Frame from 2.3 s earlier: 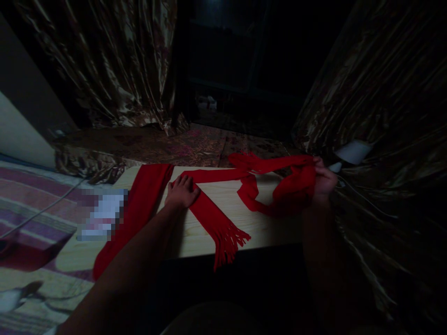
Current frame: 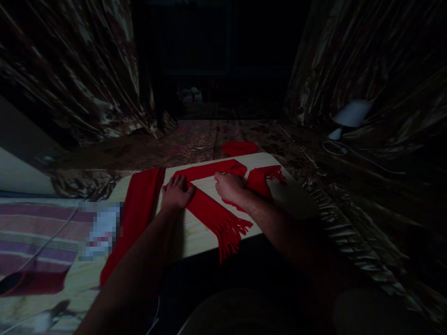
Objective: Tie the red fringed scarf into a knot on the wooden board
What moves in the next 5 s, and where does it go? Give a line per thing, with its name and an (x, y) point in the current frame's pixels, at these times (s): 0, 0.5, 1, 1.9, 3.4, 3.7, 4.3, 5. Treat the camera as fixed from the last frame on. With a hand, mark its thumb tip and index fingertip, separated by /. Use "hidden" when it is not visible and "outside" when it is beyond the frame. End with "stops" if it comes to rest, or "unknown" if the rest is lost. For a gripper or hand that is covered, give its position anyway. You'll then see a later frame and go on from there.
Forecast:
left hand: (193, 185)/(185, 176) (193, 185)/(185, 175) (192, 185)/(185, 177) (220, 196)/(221, 193) (214, 203)/(213, 199) (214, 204)/(214, 200) (216, 204)/(216, 200) (221, 260)/(236, 216)
right hand: (219, 187)/(217, 183) (210, 221)/(219, 209) (220, 204)/(225, 198) (289, 155)/(288, 155) (294, 170)/(296, 168) (268, 202)/(266, 191) (231, 211)/(229, 199) (234, 190)/(232, 180)

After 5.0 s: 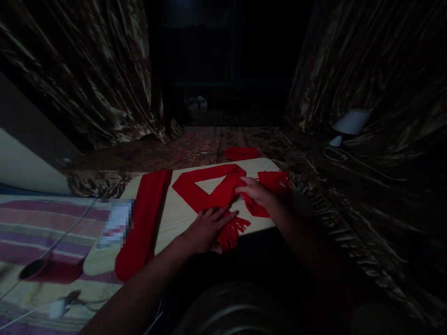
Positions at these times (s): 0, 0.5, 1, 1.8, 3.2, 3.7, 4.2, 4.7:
left hand: (221, 254)/(236, 214) (235, 240)/(241, 217) (226, 239)/(237, 223) (195, 157)/(201, 160) (213, 206)/(216, 197) (208, 200)/(202, 207) (216, 194)/(215, 190) (222, 196)/(220, 186)
right hand: (235, 190)/(233, 181) (234, 186)/(235, 183) (238, 177)/(240, 179) (197, 229)/(197, 222) (235, 229)/(211, 211) (236, 188)/(228, 182) (239, 175)/(241, 176) (242, 166)/(241, 164)

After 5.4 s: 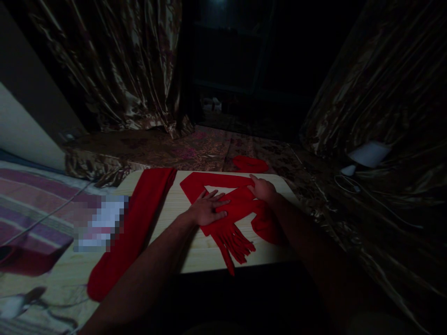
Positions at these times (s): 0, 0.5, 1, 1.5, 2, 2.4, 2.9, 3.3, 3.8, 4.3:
left hand: (227, 214)/(230, 201) (228, 215)/(229, 197) (218, 193)/(215, 187) (208, 196)/(203, 181) (208, 194)/(203, 180) (211, 199)/(221, 203) (219, 208)/(221, 206) (218, 207)/(219, 200) (227, 209)/(227, 195) (227, 210)/(226, 195)
right hand: (252, 185)/(250, 176) (250, 185)/(252, 175) (252, 186)/(251, 176) (256, 182)/(252, 178) (239, 189)/(240, 189) (236, 210)/(235, 208) (229, 202)/(230, 201) (229, 205)/(230, 200) (241, 211)/(236, 203) (271, 206)/(265, 200)

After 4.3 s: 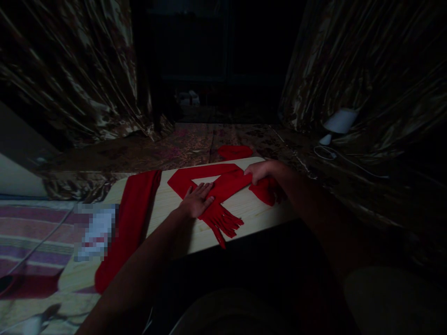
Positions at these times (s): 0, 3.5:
right hand: (252, 185)/(247, 181) (261, 164)/(263, 158)

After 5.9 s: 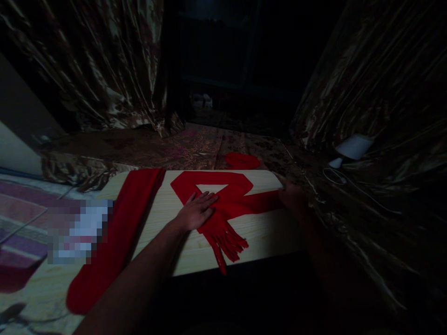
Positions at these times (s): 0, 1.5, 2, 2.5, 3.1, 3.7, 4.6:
left hand: (214, 209)/(218, 197) (212, 208)/(218, 199) (211, 205)/(218, 200) (217, 218)/(218, 198) (219, 221)/(219, 200) (215, 210)/(219, 200) (196, 202)/(192, 191)

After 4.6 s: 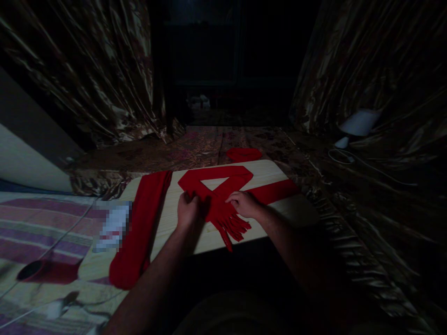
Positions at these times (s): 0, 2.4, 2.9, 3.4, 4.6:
left hand: (200, 194)/(196, 185) (212, 198)/(217, 197) (214, 200)/(219, 199) (217, 210)/(217, 208) (198, 218)/(201, 212)
right hand: (233, 201)/(225, 203) (218, 197)/(216, 199) (225, 180)/(216, 191) (216, 190)/(215, 190) (226, 193)/(225, 193)

